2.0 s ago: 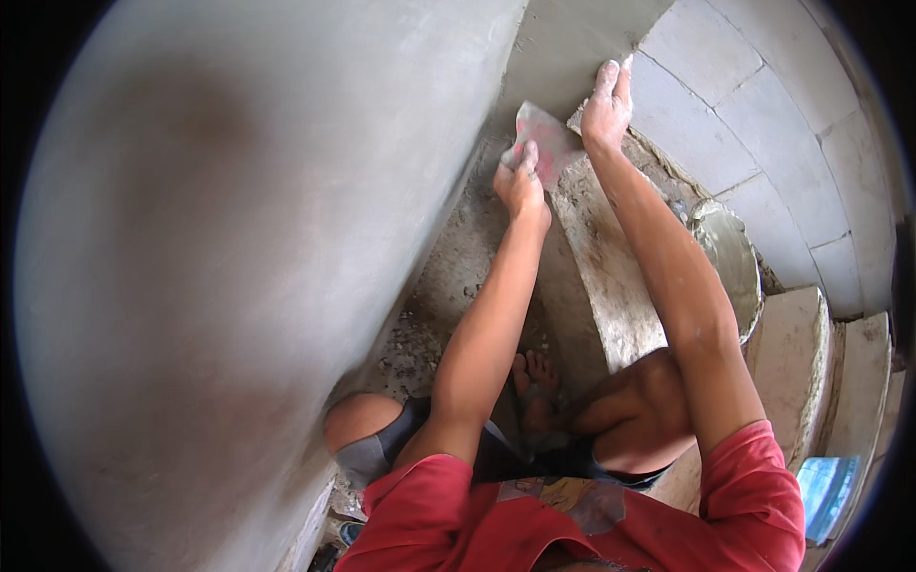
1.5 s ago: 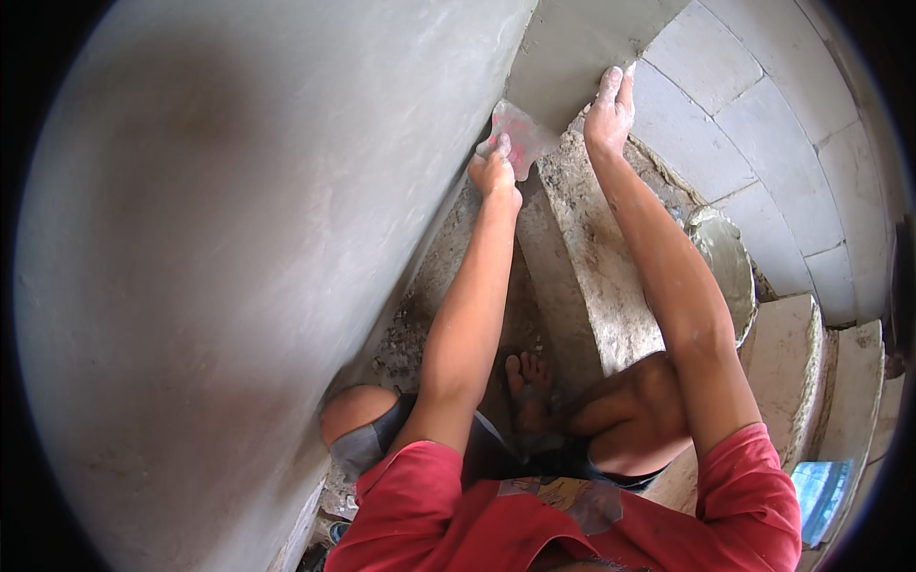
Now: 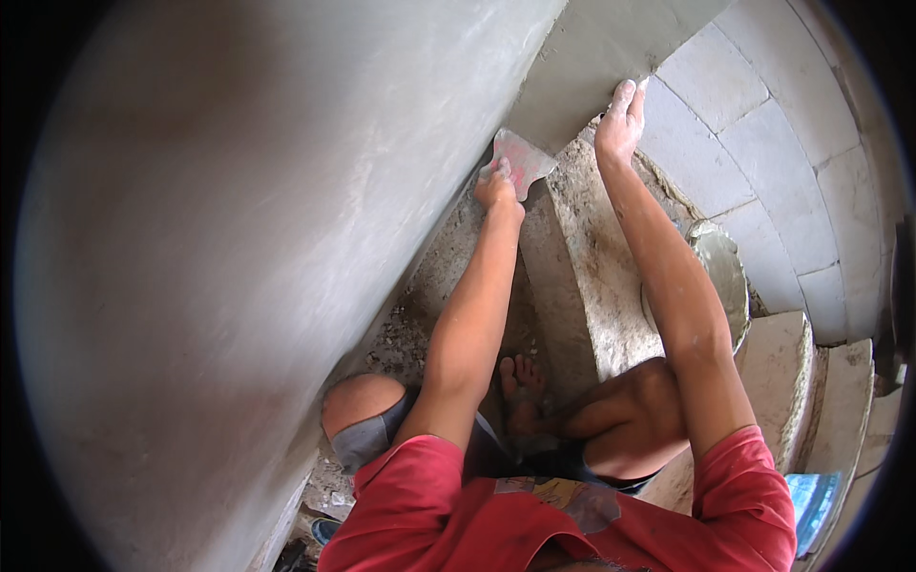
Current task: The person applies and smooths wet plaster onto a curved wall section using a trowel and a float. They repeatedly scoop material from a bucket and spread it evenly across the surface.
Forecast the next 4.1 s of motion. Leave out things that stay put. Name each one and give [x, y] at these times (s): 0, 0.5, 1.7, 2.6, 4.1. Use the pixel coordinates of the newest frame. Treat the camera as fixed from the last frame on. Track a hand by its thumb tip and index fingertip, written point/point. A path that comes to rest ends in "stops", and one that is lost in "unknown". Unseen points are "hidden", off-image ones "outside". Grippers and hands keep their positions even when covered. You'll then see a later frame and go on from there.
pink plastic plaster scraper: [520, 162] [536, 137] [554, 119] hidden hidden
left hand: [505, 159]/[501, 156] [520, 136]/[518, 136] [537, 118]/[536, 113] [594, 31]/[567, 15] unknown

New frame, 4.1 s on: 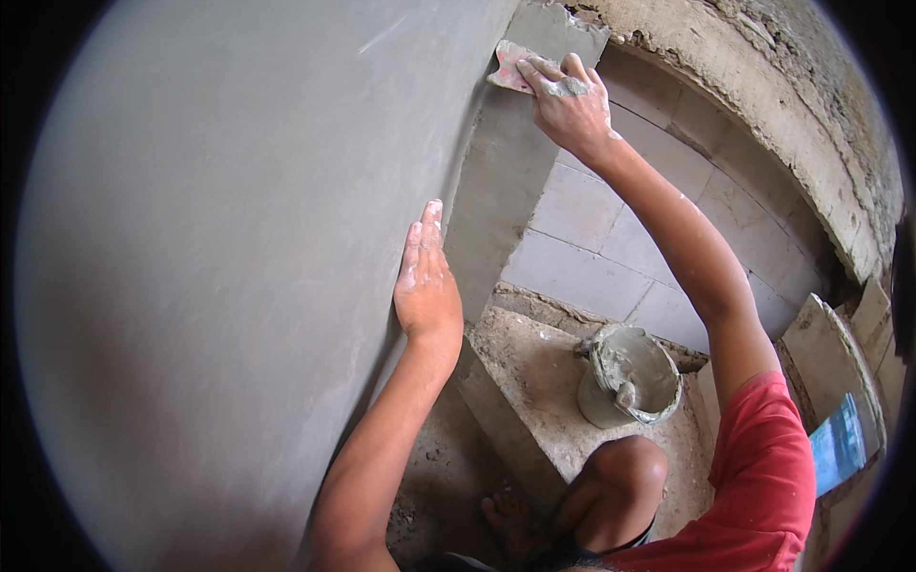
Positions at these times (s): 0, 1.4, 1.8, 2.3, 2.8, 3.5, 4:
pink plastic plaster scraper: [527, 71] [656, 343] [646, 372] [662, 284] [562, 55] [551, 52] [540, 53]
right hand: [546, 91]/[524, 65] [663, 340]/[666, 339] [641, 364]/[640, 361] [677, 286]/[668, 286] [591, 80]/[568, 46] [571, 76]/[550, 41] [557, 77]/[536, 46]

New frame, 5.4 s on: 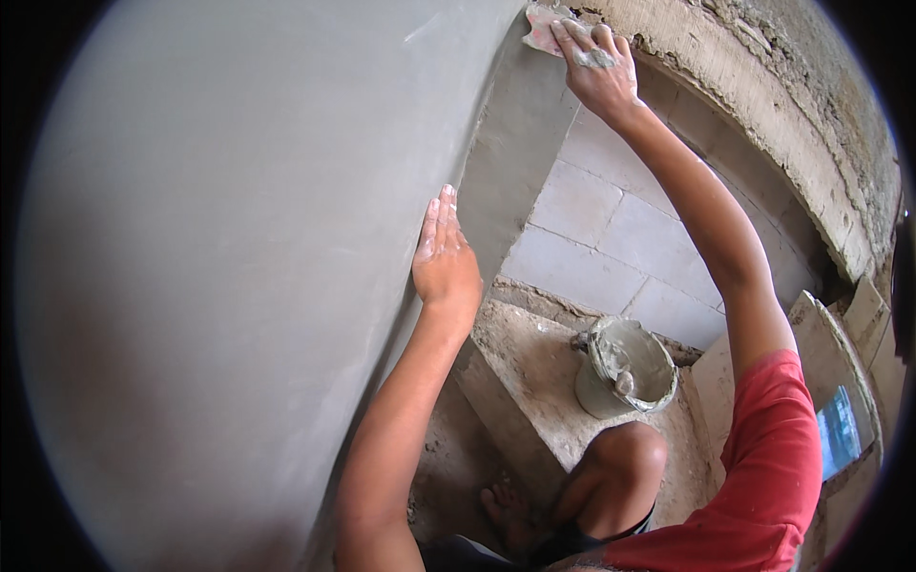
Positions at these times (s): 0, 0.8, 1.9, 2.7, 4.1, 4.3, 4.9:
pink plastic plaster scraper: [555, 31] [511, 158] [523, 139] [642, 346] [577, 153] [526, 127] [538, 138]
right hand: [576, 58]/[556, 27] [538, 172]/[514, 140] [539, 165]/[521, 128] [652, 338]/[656, 340] [597, 186]/[589, 158] [548, 154]/[524, 120] [554, 166]/[535, 130]

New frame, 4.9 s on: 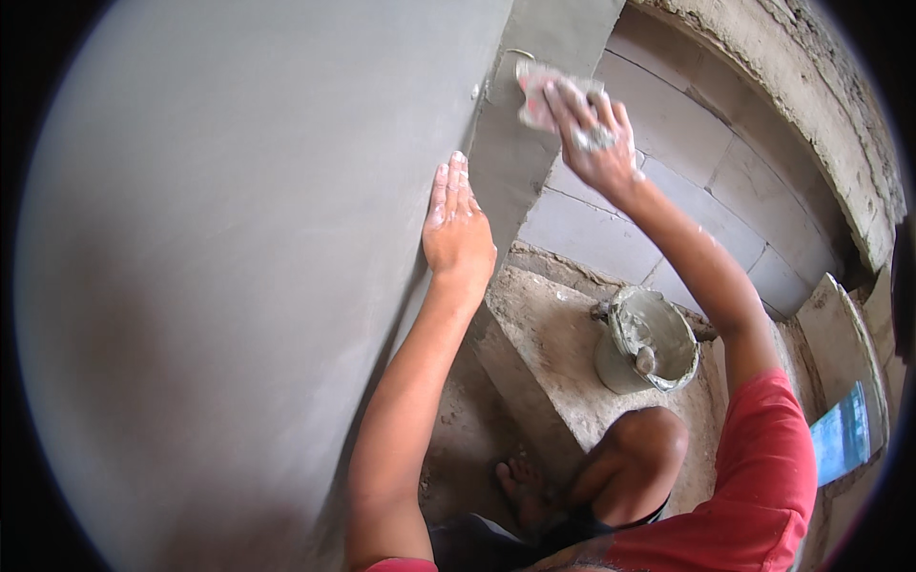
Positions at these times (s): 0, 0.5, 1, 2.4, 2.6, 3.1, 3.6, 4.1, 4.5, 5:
pink plastic plaster scraper: [552, 97] [539, 137] [503, 129] [573, 78] [601, 73] [574, 34] [560, 9] [519, 145] [533, 89] [556, 81]
left hand: [476, 223]/[459, 176] [474, 247]/[457, 196] [466, 267]/[452, 229] [470, 258]/[455, 222] [472, 258]/[456, 223] [468, 229]/[456, 188] [469, 233]/[458, 189] stops
right hand: [571, 127]/[549, 89] [542, 152]/[538, 133] [515, 139]/[497, 135] [609, 88]/[570, 69] [631, 86]/[604, 56] [590, 50]/[580, 23] [567, 27]/[554, 2] [533, 158]/[516, 130] [540, 112]/[525, 74] [556, 105]/[550, 66]

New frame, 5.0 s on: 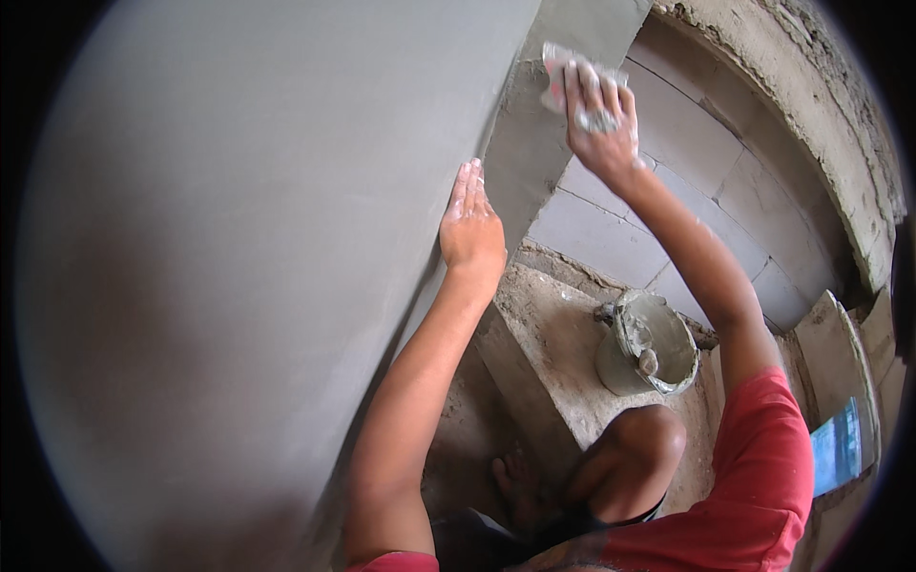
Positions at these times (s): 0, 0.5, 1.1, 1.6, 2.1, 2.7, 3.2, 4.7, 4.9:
pink plastic plaster scraper: [577, 83] [538, 116] [515, 178] [577, 67] [524, 254] [673, 319] [646, 343] [521, 166] [505, 217]
left hand: [487, 230]/[475, 189] [484, 228]/[475, 185] [484, 229]/[474, 188] [483, 234]/[471, 188] [484, 227]/[472, 187] [466, 241]/[462, 195] [467, 254]/[463, 207] [450, 285]/[452, 247] [452, 284]/[452, 247]
right hand: [575, 107]/[572, 68] [532, 141]/[529, 104] [515, 204]/[506, 168] [576, 90]/[572, 50] [535, 268]/[526, 245] [674, 309]/[673, 305] [655, 348]/[656, 349] [520, 195]/[509, 163] [506, 244]/[489, 214]

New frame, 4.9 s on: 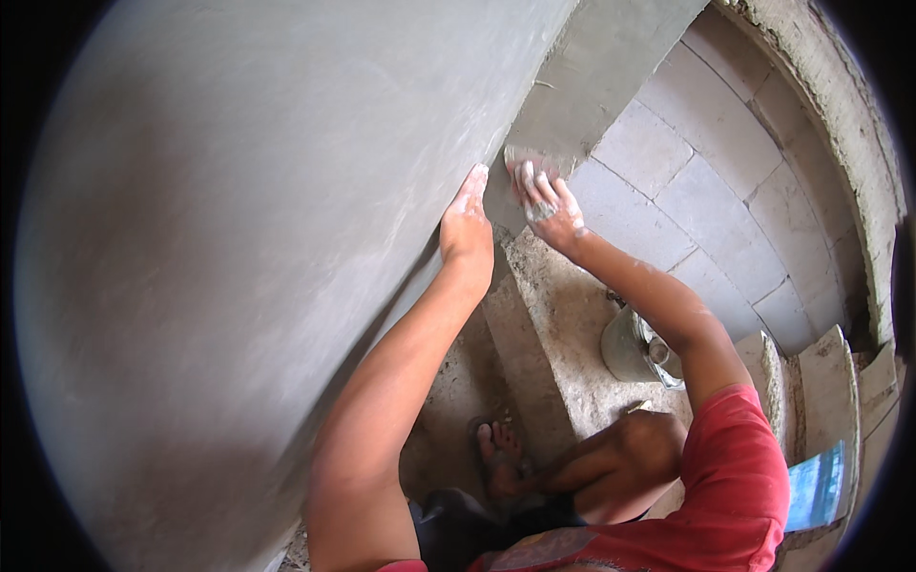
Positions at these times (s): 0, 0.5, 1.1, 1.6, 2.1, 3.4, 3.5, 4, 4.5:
pink plastic plaster scraper: [534, 172] [562, 118] [522, 194] [576, 106] [521, 179] [513, 229] [520, 215] [569, 209] [716, 243]
right hand: [531, 199]/[518, 166] [550, 139]/[548, 107] [521, 225]/[509, 198] [573, 130]/[568, 89] [514, 207]/[508, 178] [514, 221]/[516, 222] [532, 204]/[525, 210] [587, 214]/[574, 202] [726, 270]/[727, 252]

